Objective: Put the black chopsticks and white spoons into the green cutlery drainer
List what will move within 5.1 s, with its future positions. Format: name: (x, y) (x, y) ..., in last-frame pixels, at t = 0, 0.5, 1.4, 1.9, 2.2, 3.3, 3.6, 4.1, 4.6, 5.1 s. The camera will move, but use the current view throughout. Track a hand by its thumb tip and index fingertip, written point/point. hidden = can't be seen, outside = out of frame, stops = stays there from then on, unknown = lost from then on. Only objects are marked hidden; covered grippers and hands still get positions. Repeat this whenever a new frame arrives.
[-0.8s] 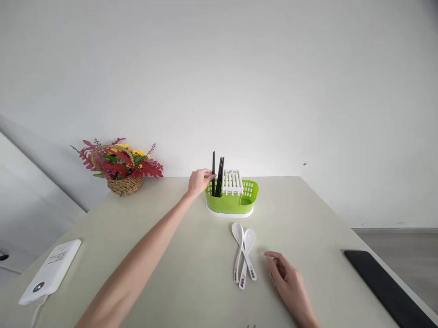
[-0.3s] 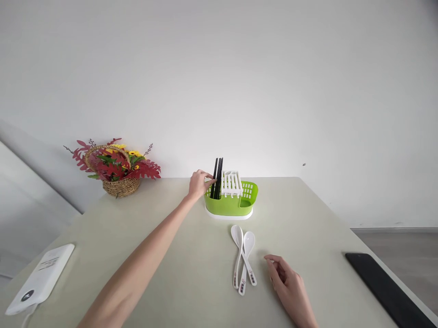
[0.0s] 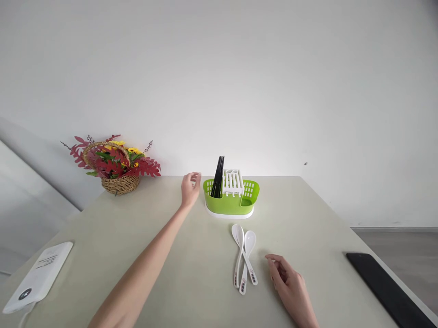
white spoon: (240, 255) (240, 255) (226, 207) (210, 191) (212, 196) (214, 199) stops
white spoon: (244, 254) (244, 254) (244, 254) (244, 254) (244, 254) (232, 238) (224, 235) (201, 206) (205, 189) (203, 196)
left hand: (200, 175)/(200, 175) (195, 218)/(198, 224) (195, 221)/(198, 230) stops
right hand: (268, 262)/(265, 263) (255, 251)/(256, 252) (233, 190)/(237, 194) (213, 185)/(214, 186) (218, 195)/(214, 195) (234, 242)/(232, 231) (228, 241)/(225, 236) (194, 198)/(204, 187) (203, 183)/(207, 180) (203, 196)/(207, 199)

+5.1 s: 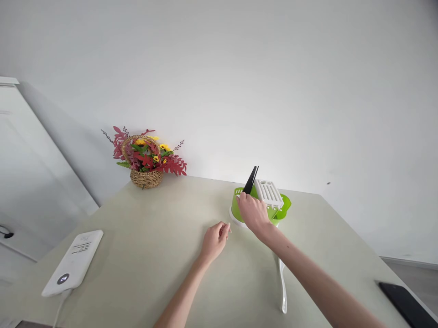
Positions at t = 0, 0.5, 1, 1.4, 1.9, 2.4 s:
white spoon: (282, 278) (282, 278) (277, 272) (250, 260) (229, 194) (248, 186)
left hand: (230, 226)/(229, 236) (230, 226)/(229, 236) (232, 226)/(230, 236) (243, 248)/(242, 254) (214, 189)/(210, 196) (239, 182)/(237, 181)
right hand: (239, 199)/(242, 203) (269, 214)/(264, 208) (276, 275)/(281, 284) (255, 273)/(258, 288) (264, 278)/(257, 277) (264, 277)/(257, 276)

